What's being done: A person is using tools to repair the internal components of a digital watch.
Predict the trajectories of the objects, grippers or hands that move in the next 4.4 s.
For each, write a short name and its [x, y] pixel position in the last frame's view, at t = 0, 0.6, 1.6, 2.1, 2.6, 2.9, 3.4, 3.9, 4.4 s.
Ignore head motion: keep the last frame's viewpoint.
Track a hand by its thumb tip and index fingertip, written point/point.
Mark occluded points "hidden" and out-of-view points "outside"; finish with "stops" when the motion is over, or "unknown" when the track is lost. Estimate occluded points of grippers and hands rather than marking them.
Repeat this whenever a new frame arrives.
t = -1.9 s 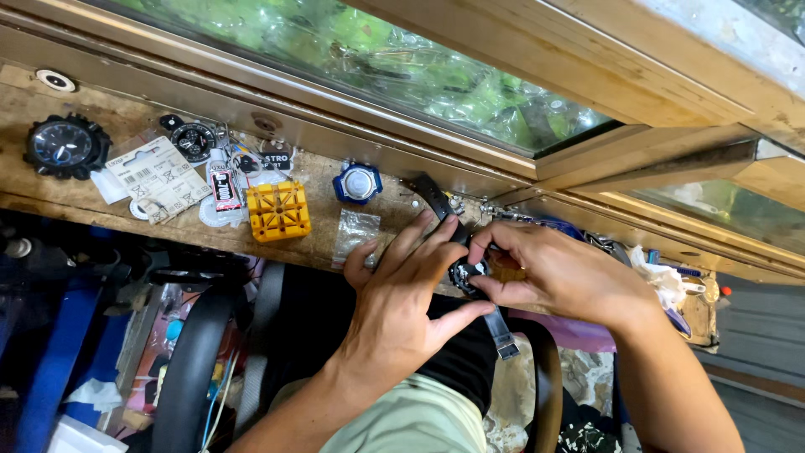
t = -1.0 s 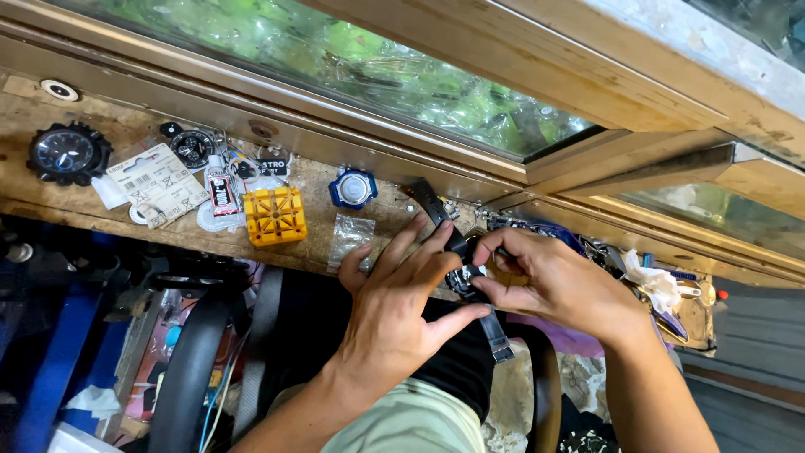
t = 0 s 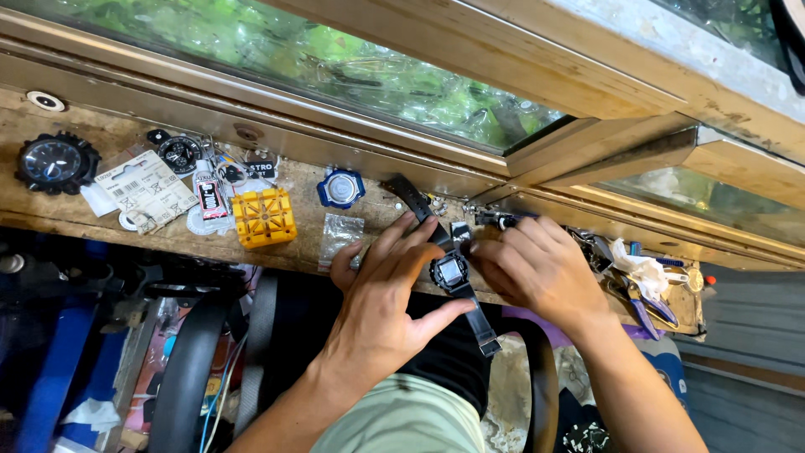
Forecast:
small watch movement module: [460, 232] [464, 233] [472, 246] [478, 244] [495, 245] [496, 236] [495, 241] [452, 284] [465, 276]
small dark screwdriver: hidden hidden hidden hidden [542, 263] [541, 254] [547, 257] [504, 303] [516, 292]
left hand: [472, 307]/[441, 258] [471, 308]/[442, 261] [471, 307]/[442, 260] [473, 307]/[443, 263] [472, 306]/[442, 262] [471, 306]/[443, 263] [470, 304]/[442, 263] [457, 294]/[451, 268] [464, 287]/[458, 269]
right hand: [475, 258]/[478, 249] [466, 252]/[467, 220] [484, 255]/[480, 236] [482, 264]/[482, 234] [506, 254]/[494, 240] [509, 241]/[499, 243] [512, 243]/[501, 249] [466, 297]/[464, 289] [480, 286]/[475, 290]

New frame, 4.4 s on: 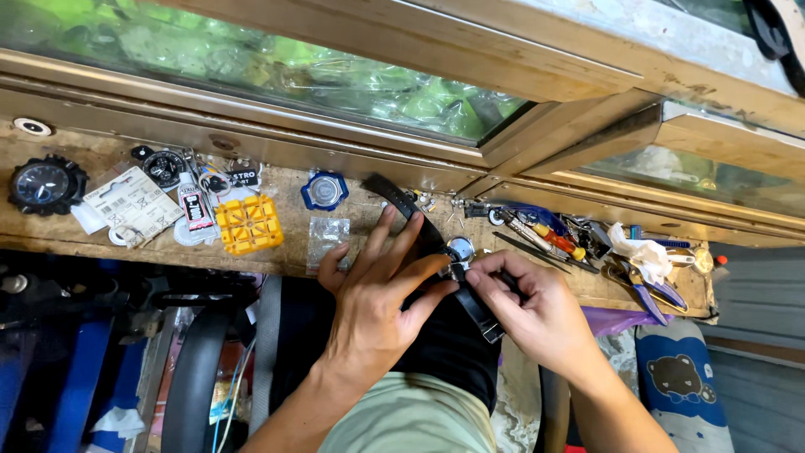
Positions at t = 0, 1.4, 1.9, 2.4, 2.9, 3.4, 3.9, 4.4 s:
left hand: [455, 281]/[448, 263] [473, 296]/[427, 252] [472, 294]/[428, 251] [472, 295]/[432, 256] [471, 297]/[432, 256] [472, 294]/[437, 262] [474, 297]/[443, 266] [477, 294]/[445, 267]
right hand: [473, 279]/[468, 283] [463, 283]/[447, 258] [459, 282]/[446, 253] [459, 283]/[446, 255] [460, 285]/[446, 257] [458, 284]/[444, 253] [538, 264]/[511, 246] [500, 273]/[494, 258]

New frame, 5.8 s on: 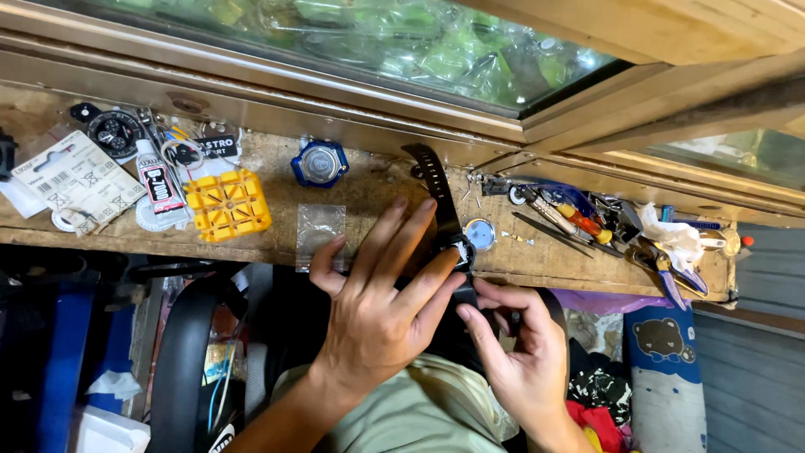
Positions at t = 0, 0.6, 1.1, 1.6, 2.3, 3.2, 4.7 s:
left hand: [463, 272]/[456, 255] [454, 261]/[451, 260] [456, 256]/[452, 252] [451, 258]/[450, 253] [451, 262]/[446, 258] [439, 263]/[438, 251] [435, 269]/[431, 256]
right hand: [463, 315]/[483, 296] [463, 315]/[483, 296] [465, 314]/[482, 291] [465, 314]/[482, 291] [464, 312]/[480, 289] [502, 290]/[494, 267] [517, 246]/[511, 236]

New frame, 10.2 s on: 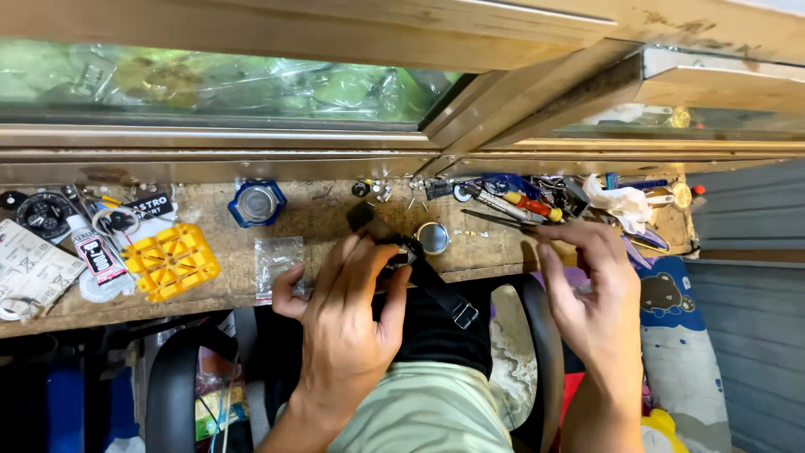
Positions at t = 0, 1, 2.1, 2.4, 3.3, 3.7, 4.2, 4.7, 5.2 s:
black tweezers: [501, 221] [543, 232] [490, 246] [491, 252] [482, 252] [484, 249] [481, 252] [478, 249] [473, 254]
left hand: [401, 267]/[396, 259] [398, 267]/[379, 260] [396, 267]/[388, 249] [396, 266]/[387, 250] [394, 265]/[386, 251] [394, 265]/[386, 251] [396, 265]/[388, 251] [397, 266]/[387, 250] [397, 268]/[397, 243]
right hand: [544, 248]/[543, 233] [511, 245]/[523, 236] [463, 245]/[482, 241] [465, 249]/[485, 245] [456, 250]/[475, 246] [456, 247]/[477, 242] [454, 250]/[473, 244] [451, 249]/[469, 243] [442, 256]/[458, 246]

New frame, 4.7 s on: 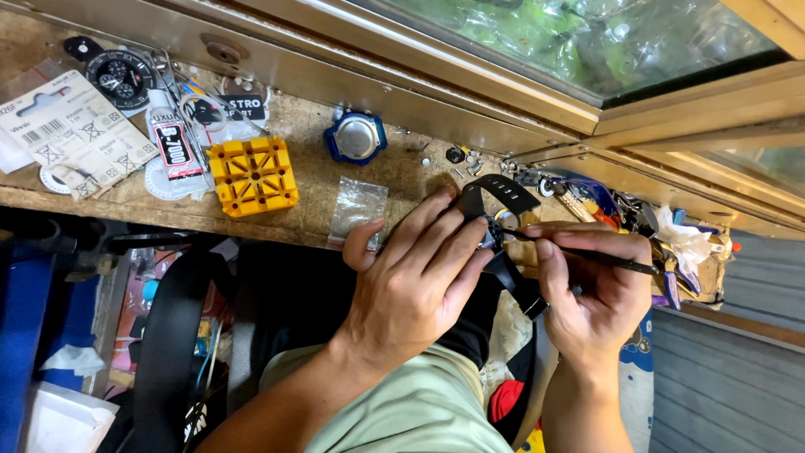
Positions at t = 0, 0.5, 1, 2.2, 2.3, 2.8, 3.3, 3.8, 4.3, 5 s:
black tweezers: [582, 252] [581, 256] [580, 254] [587, 252] [584, 251] [601, 254] [580, 215] [569, 199] [573, 203] [591, 237]
left hand: [487, 246]/[485, 227] [485, 249]/[499, 223] [490, 249]/[495, 227] [485, 243]/[494, 230] [484, 244]/[493, 229] [487, 242]/[502, 229] [488, 246]/[468, 234] [488, 247]/[475, 237] stops
right hand: [546, 244]/[570, 243] [539, 248]/[563, 243] [539, 246]/[560, 241] [552, 247]/[576, 242] [548, 245]/[572, 241] [567, 247]/[591, 244] [543, 220]/[563, 211] [545, 208]/[554, 195] [547, 206]/[561, 204] [566, 227]/[581, 235]

